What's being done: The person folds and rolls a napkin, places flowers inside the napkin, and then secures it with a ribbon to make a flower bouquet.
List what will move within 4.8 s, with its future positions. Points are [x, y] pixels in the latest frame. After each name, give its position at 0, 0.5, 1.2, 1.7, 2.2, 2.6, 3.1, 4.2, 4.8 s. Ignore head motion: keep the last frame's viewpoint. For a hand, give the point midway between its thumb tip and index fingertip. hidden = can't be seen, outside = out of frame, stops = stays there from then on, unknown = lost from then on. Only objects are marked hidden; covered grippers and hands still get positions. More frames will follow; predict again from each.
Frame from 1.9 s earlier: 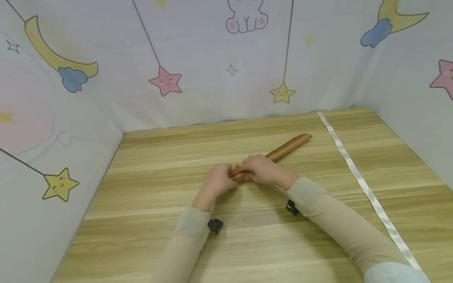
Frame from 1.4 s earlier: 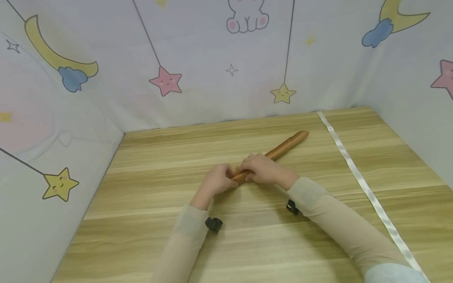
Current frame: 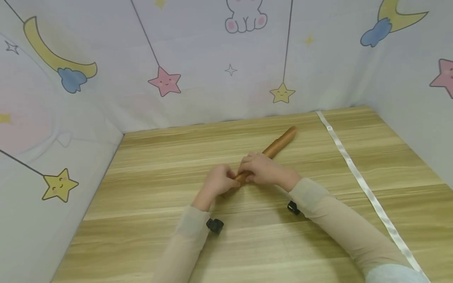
rolled brown napkin: [260, 160] [251, 162] [248, 172] [248, 180] [248, 182] stops
left hand: [234, 181] [233, 186] [241, 202] [244, 197] [249, 194] stops
right hand: [239, 176] [239, 177] [238, 183] [241, 190] [244, 188] [269, 167] [337, 147] [340, 158] [328, 152]

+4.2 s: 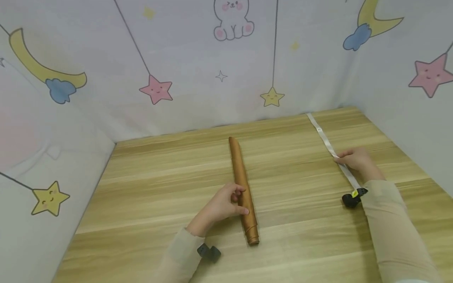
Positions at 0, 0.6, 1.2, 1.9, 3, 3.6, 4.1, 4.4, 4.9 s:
white satin ribbon: [349, 175] [338, 173] [312, 170] [271, 177] [255, 193] [254, 192] [252, 193] [251, 187] [241, 172]
left hand: [243, 200] [244, 200] [243, 199] [242, 196] [245, 196] [245, 196] [246, 191] [240, 190] [214, 175]
right hand: [331, 158] [319, 153] [290, 155] [256, 177] [243, 192] [243, 191] [244, 189] [248, 185] [260, 172]

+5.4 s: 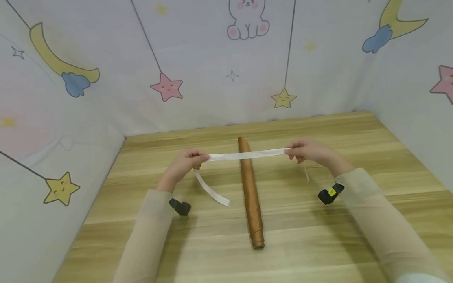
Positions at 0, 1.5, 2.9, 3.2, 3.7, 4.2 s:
white satin ribbon: [246, 155] [250, 138] [253, 148] [252, 151] [252, 156] [253, 162]
left hand: [205, 158] [219, 140] [213, 150] [211, 154] [208, 160] [207, 166]
right hand: [280, 154] [273, 135] [281, 147] [283, 148] [283, 153] [284, 159]

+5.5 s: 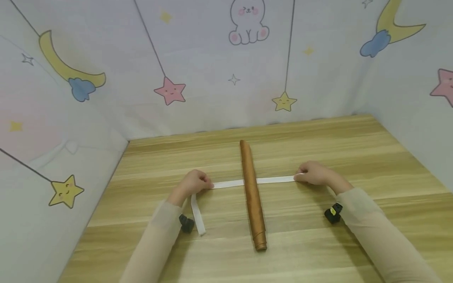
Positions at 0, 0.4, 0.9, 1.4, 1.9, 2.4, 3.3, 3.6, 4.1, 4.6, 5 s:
white satin ribbon: [258, 181] [258, 181] [258, 179] [260, 177] [249, 174] [250, 171] [253, 166] [252, 166] [254, 167] stops
left hand: [207, 186] [211, 179] [224, 168] [239, 163] [247, 161] [251, 164] [250, 166] [248, 164] [247, 167] [247, 166] [248, 170]
right hand: [292, 178] [290, 174] [277, 162] [265, 158] [254, 159] [247, 160] [247, 171] [247, 170] [251, 167] stops

